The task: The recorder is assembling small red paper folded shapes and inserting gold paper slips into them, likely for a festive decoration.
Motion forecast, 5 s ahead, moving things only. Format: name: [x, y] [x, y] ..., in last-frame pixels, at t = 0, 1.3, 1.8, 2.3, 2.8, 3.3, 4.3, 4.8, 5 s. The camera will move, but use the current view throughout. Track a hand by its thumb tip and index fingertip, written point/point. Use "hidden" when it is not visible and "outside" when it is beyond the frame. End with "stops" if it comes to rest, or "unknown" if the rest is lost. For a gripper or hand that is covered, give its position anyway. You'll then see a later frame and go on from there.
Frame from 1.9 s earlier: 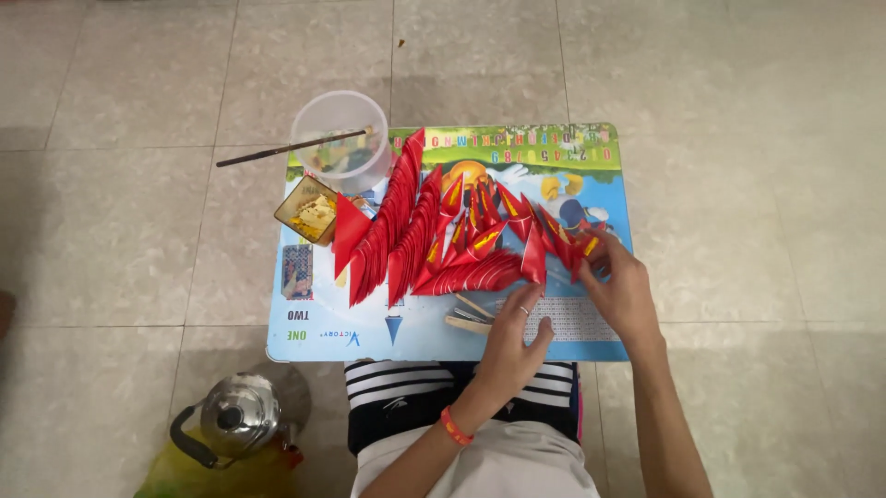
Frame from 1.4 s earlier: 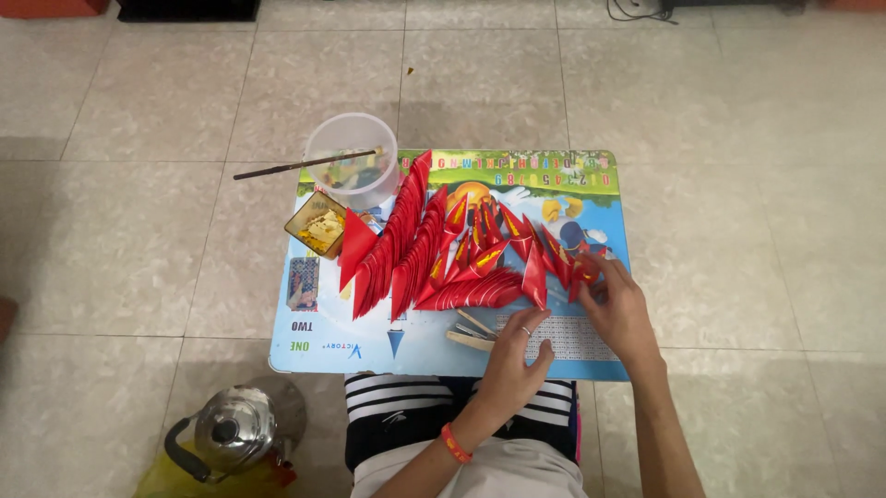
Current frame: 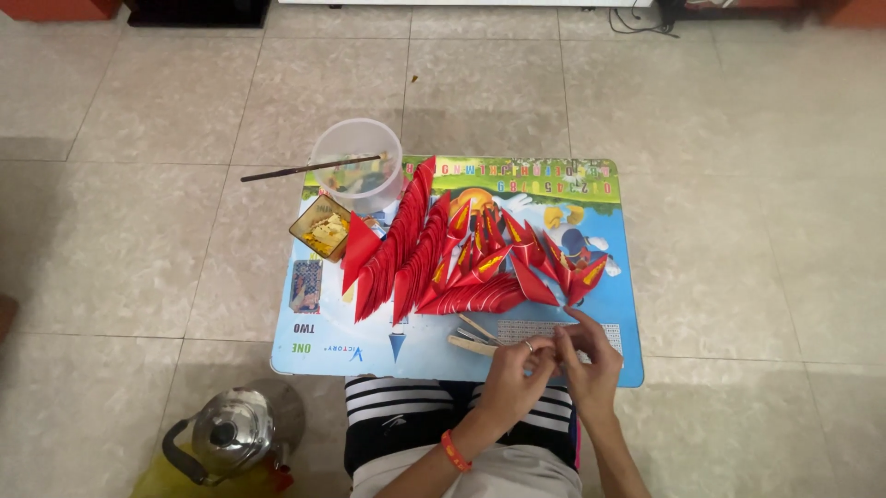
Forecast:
left hand: [554, 350]/[560, 349] [555, 362]/[560, 360] [555, 363]/[561, 358] [558, 369]/[559, 363] [441, 324]/[453, 311] [410, 307]/[398, 293] [404, 314]/[390, 302] [408, 319]/[397, 303] [400, 324]/[397, 307]
right hand: [559, 330]/[567, 307] [566, 329]/[601, 291] [569, 339]/[585, 333] [556, 329]/[569, 348] [552, 302]/[567, 323] [427, 286]/[448, 283] [402, 302]/[413, 292] [415, 295]/[397, 269] [417, 294]/[399, 267]

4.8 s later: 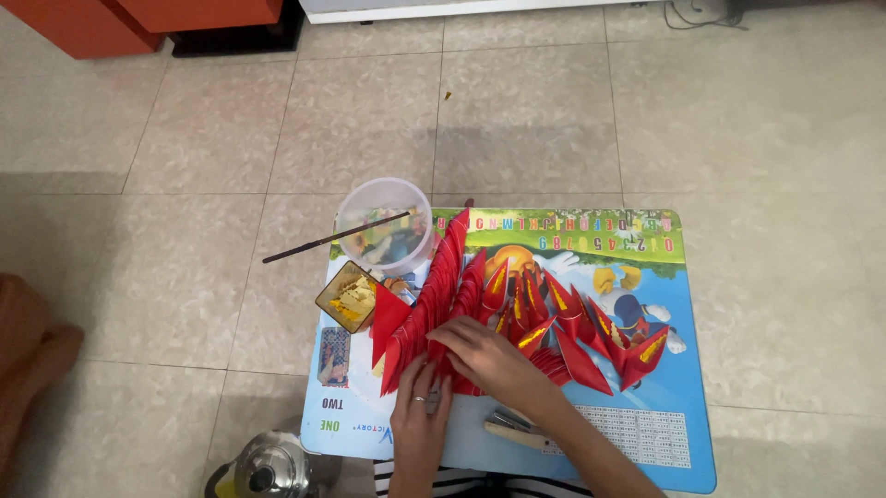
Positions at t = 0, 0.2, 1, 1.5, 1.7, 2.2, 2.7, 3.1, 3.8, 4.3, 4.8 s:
red folded paper cone: hidden [436, 353] [432, 362] [420, 380] [410, 370] [406, 357] [399, 335] [408, 334] [413, 335] [409, 314] [436, 296]
left hand: [444, 383]/[432, 365] [436, 387]/[432, 369] [425, 388]/[418, 377] [420, 391]/[401, 376] [408, 390]/[353, 360] [421, 385]/[398, 355] [400, 368]/[395, 348] [405, 363]/[398, 341] [408, 366]/[402, 346] [393, 345]/[399, 323] [417, 337]/[422, 300]
right hand: [452, 364]/[431, 335] [454, 362]/[433, 333] [453, 368]/[440, 342] [434, 389]/[421, 352] [432, 386]/[421, 345] [419, 381]/[419, 339] [433, 290]/[429, 275] [378, 239]/[399, 235] [374, 247]/[414, 245] [414, 250]/[402, 236] [470, 370]/[435, 302]

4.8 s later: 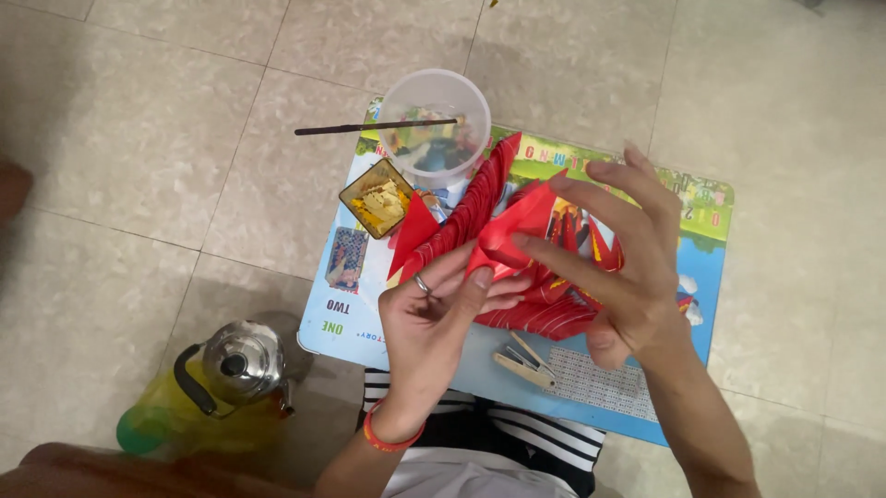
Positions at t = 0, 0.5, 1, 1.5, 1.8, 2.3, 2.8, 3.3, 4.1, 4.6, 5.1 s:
red folded paper cone: [509, 232] [519, 246] [519, 259] [366, 308] [349, 315] [326, 314] [373, 269] [452, 273] [481, 287] [497, 289] [503, 295]
gold paper slip: hidden hidden hidden hidden hidden [371, 200] [431, 235] [467, 272] [479, 277] [496, 280] [504, 285]
left hand: [482, 274]/[487, 234] [488, 286]/[492, 242] [483, 297]/[487, 259] [350, 340]/[354, 317] [339, 349]/[337, 322] [319, 349]/[314, 320] [361, 315]/[353, 282] [435, 307]/[432, 270] [460, 312]/[461, 283] [487, 288]/[488, 273] [494, 295]/[491, 277]
right hand: [588, 325]/[524, 240] [575, 335]/[525, 238] [599, 300]/[550, 218] [397, 208]/[382, 170] [379, 216]/[347, 176] [380, 204]/[348, 159] [436, 239]/[438, 155] [465, 268]/[489, 179] [490, 255]/[543, 173] [501, 272]/[544, 183] [514, 271]/[534, 196]

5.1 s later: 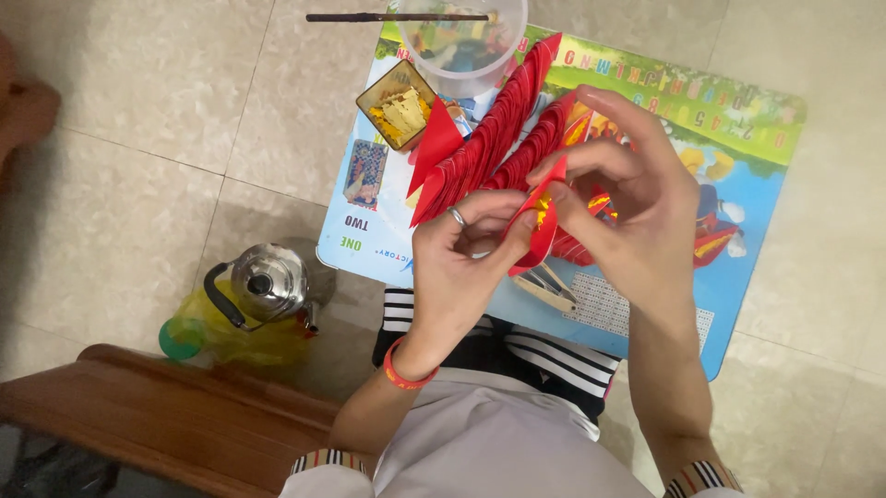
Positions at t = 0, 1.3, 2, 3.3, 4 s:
red folded paper cone: [540, 221] [542, 215] [543, 236] [673, 307] [668, 276]
gold paper slip: [541, 210] [553, 190] [543, 229] [679, 296] [674, 269]
left hand: [529, 223]/[527, 203] [534, 223]/[531, 199] [515, 223]/[527, 212] [536, 284]/[547, 273] [513, 274]/[529, 266]
right hand: [554, 194]/[586, 102] [546, 215]/[573, 110] [562, 236]/[567, 153] [659, 318]/[699, 299] [663, 294]/[704, 277]

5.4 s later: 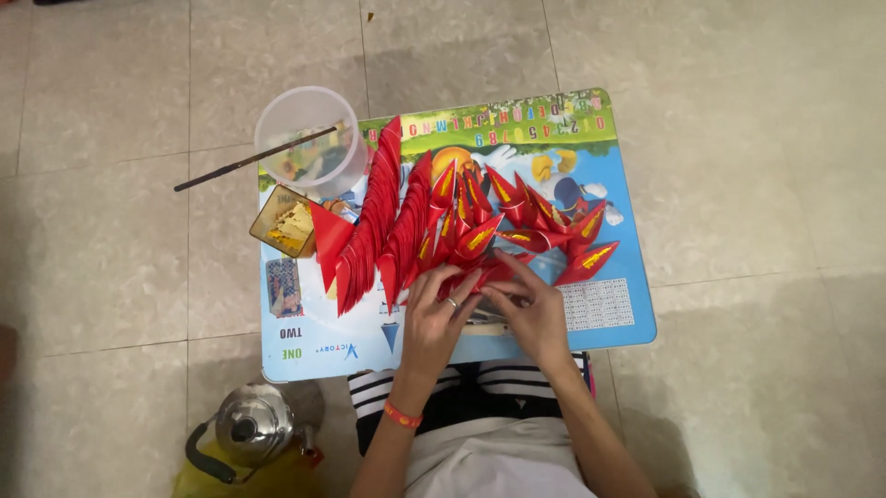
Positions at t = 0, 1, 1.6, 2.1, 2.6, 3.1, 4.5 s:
red folded paper cone: [485, 274] [477, 287] [491, 280] [499, 280] [449, 259] [430, 252] [371, 229]
red folded paper cone: hidden [492, 273] [512, 275] [509, 266] [509, 278] [504, 257] [504, 257]
left hand: [479, 302]/[477, 272] [479, 309]/[476, 280] [492, 321]/[475, 283] [479, 306]/[475, 283] [434, 293]/[420, 273] [414, 291]/[399, 273] [355, 261]/[345, 247]
right hand: [485, 292]/[498, 253] [489, 312]/[501, 263] [521, 314]/[541, 257] [509, 305]/[529, 249] [523, 313]/[528, 268] [549, 270]/[541, 244] [315, 155]/[353, 166]

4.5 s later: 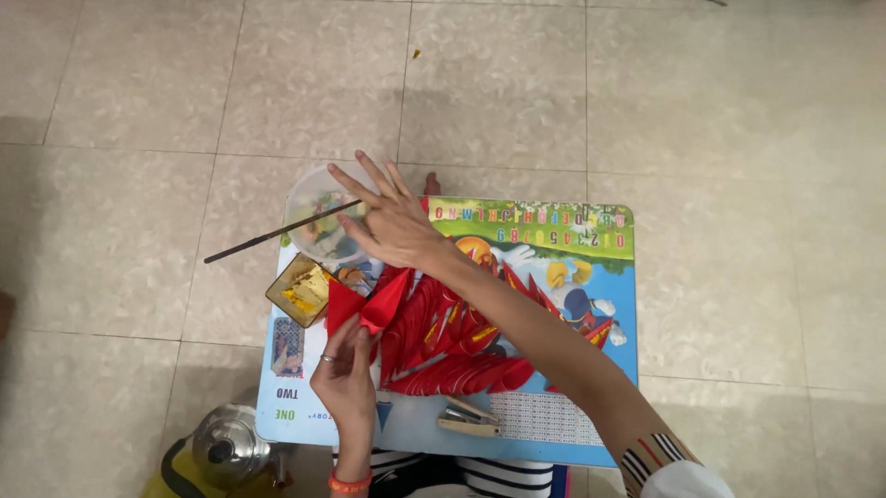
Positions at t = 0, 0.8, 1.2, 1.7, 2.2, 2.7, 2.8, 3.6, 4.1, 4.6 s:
red folded paper cone: [385, 303] [474, 317] [481, 337] [480, 343] [395, 316] [306, 338] [299, 346] [281, 351] [272, 357] [273, 358]
left hand: [365, 335]/[357, 318] [444, 324]/[444, 296] [443, 339]/[448, 312] [440, 345]/[448, 319] [359, 341]/[352, 315] [281, 374]/[258, 348] [274, 380]/[250, 355] [253, 385]/[237, 362] [245, 388]/[231, 365] [243, 387]/[232, 363]
right hand: [342, 227]/[377, 233] [545, 353]/[480, 329] [568, 379]/[508, 353] [584, 368]/[514, 348] [468, 273]/[450, 254] [313, 289]/[304, 276] [319, 280]/[317, 276] [309, 278]/[290, 259] [320, 284]/[304, 239] [316, 279]/[326, 271]

